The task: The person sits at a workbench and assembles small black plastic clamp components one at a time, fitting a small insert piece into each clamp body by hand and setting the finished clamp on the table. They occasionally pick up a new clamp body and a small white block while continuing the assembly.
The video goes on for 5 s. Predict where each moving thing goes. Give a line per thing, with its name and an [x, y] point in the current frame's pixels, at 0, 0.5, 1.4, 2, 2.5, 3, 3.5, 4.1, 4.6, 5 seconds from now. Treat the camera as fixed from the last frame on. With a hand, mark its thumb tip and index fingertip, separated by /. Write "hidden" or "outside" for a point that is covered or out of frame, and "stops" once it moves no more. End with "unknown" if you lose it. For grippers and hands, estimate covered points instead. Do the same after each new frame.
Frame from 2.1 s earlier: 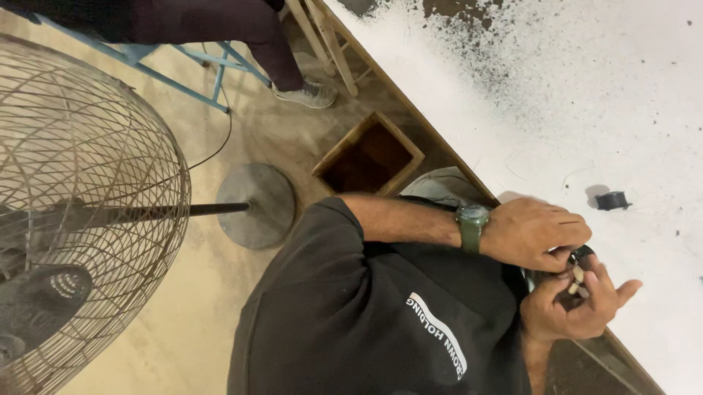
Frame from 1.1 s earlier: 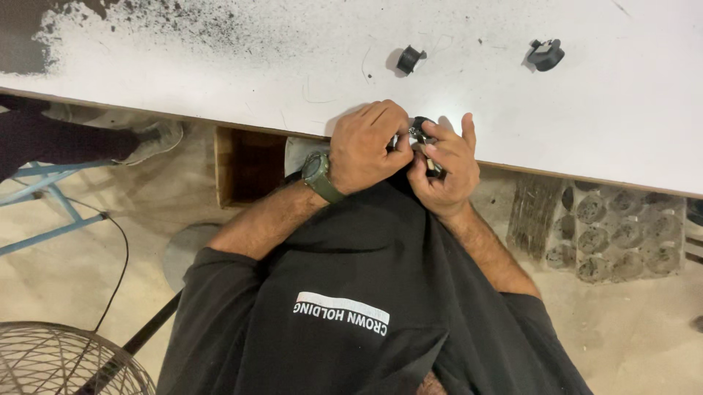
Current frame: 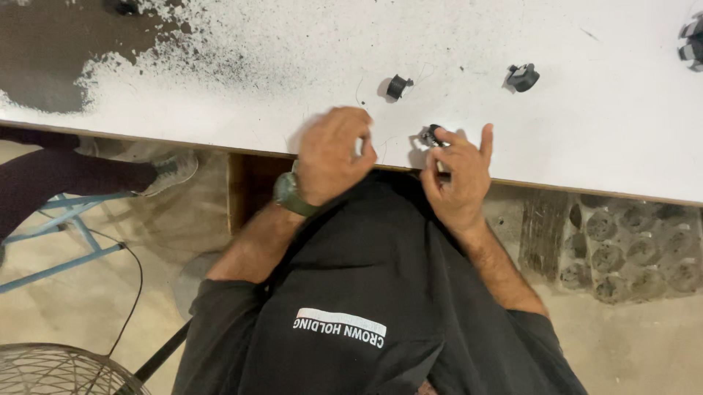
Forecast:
black plastic spool-shaped clamp: [434, 135] [536, 93] stops
black plastic spool-shaped clamp: [398, 87] [398, 105] [388, 141] [391, 142] [391, 141] [396, 139] [399, 137] [401, 137] [398, 135] [390, 133]
small blade with cream tape grip: [437, 167] [463, 146] [404, 124] [391, 167] [392, 165] [404, 164] [408, 167] [409, 165] [392, 152] [411, 120]
left hand: [369, 130]/[369, 130] [412, 116]/[414, 93] [366, 150]/[367, 143] [365, 149]/[366, 142] [371, 152]/[374, 146] [379, 143]/[378, 138] [382, 143]/[382, 139] [386, 141]/[387, 138] [371, 147]/[369, 143] [367, 147]/[368, 120]
right hand: [434, 156]/[437, 153] [461, 163]/[456, 154] [380, 155]/[393, 134] [385, 160]/[387, 156] [385, 158]/[388, 155] [399, 153]/[403, 152] [404, 158]/[406, 158] [404, 153]/[403, 154] [396, 157]/[389, 157] [384, 155]/[400, 128]

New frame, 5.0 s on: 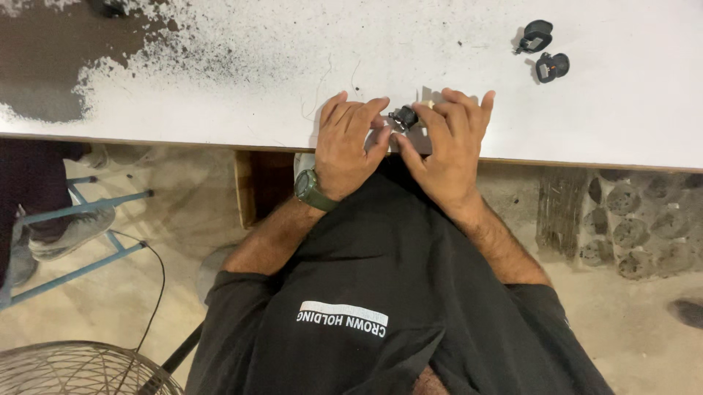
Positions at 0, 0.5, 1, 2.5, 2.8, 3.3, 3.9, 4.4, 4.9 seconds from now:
black plastic spool-shaped clamp: [403, 117] [414, 122] [408, 136] [398, 142] [406, 141] [411, 135] [413, 136] [402, 137] [402, 134]
small blade with cream tape grip: [428, 101] [435, 108] [427, 117] [419, 124] [424, 122] [429, 117] [431, 118] [439, 132] [416, 158]
left hand: [384, 131]/[384, 103] [395, 135]/[397, 124] [401, 132]/[400, 124] [370, 143]/[370, 135] [382, 147]/[385, 130] [389, 140]/[389, 134] [390, 142]/[390, 136] [384, 147]/[378, 139] [385, 149]/[383, 142]
right hand: [400, 139]/[417, 110] [412, 138]/[426, 118] [408, 148]/[416, 128] [398, 154]/[410, 138] [405, 152]/[416, 132] [410, 147]/[423, 129] [412, 148]/[423, 128] [430, 148]/[432, 143] [408, 151]/[413, 149]

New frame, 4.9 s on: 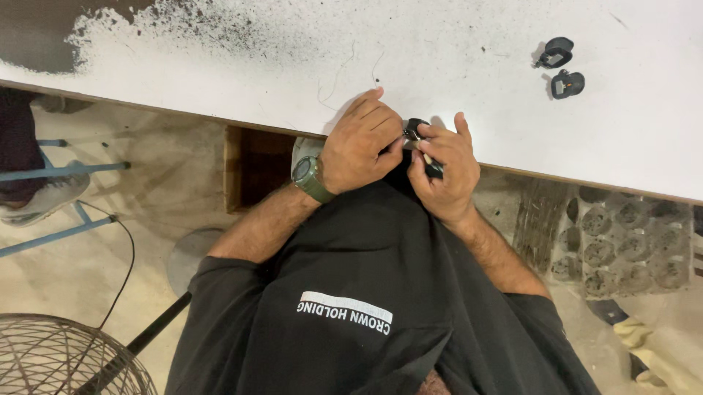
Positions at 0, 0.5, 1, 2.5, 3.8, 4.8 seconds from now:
small blade with cream tape grip: [425, 155] [425, 155] [431, 152] hidden outside [495, 111]
left hand: [397, 142]/[396, 135] [398, 140]/[397, 133] [404, 138]/[405, 130] [429, 100]/[430, 93] [360, 59]/[353, 57] unknown

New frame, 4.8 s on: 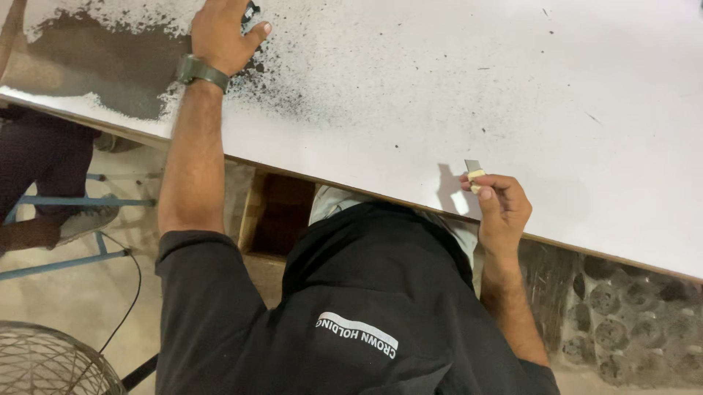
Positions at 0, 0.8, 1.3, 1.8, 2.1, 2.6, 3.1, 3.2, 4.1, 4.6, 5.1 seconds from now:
black plastic spool-shaped clamp: [215, 36] [215, 36] [373, 139] [418, 189] [415, 200] [416, 196] [427, 193] [425, 193] [422, 193] [419, 195] [415, 197]
small blade with cream tape grip: [475, 173] [492, 176] [477, 184] [455, 178] [449, 172] [440, 179] [452, 177] [453, 180] [455, 182] [452, 183] [449, 185]
right hand: [481, 185]/[477, 178] [490, 188]/[507, 176] [474, 188]/[484, 183] [458, 194]/[454, 182] [427, 206]/[443, 181] [418, 203]/[436, 186] [429, 200]/[445, 184] [428, 199]/[444, 185] [429, 197]/[446, 189] [427, 198]/[444, 191] [423, 204]/[440, 191]

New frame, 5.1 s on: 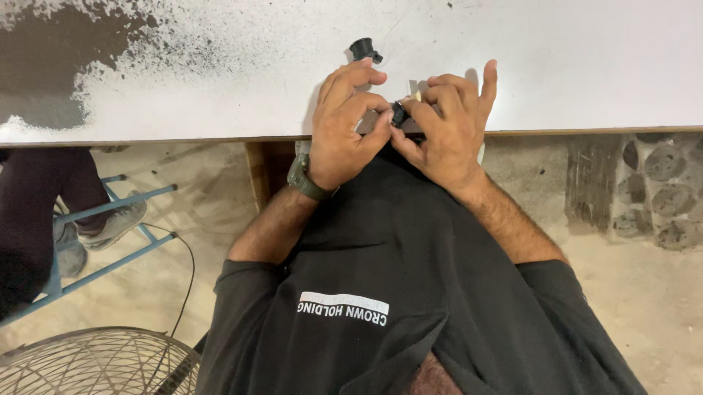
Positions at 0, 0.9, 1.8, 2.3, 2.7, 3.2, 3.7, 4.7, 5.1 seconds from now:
small blade with cream tape grip: [416, 93] [419, 91] [420, 89] [422, 88] [421, 88] [420, 90] [420, 89] [441, 89] [420, 131]
left hand: [385, 114]/[383, 112] [376, 116]/[372, 114] [385, 121]/[384, 113] [361, 136]/[354, 130] [386, 118]/[380, 115] [380, 110]/[378, 104] [369, 122]/[366, 105] [392, 124]/[384, 112] [389, 117]/[385, 111]
right hand: [392, 126]/[407, 105] [396, 119]/[412, 104] [398, 119]/[414, 102] [397, 117]/[416, 101] [397, 117]/[416, 103] [396, 118]/[414, 104] [397, 118]/[417, 103] [424, 117]/[432, 104] [412, 127]/[421, 122]

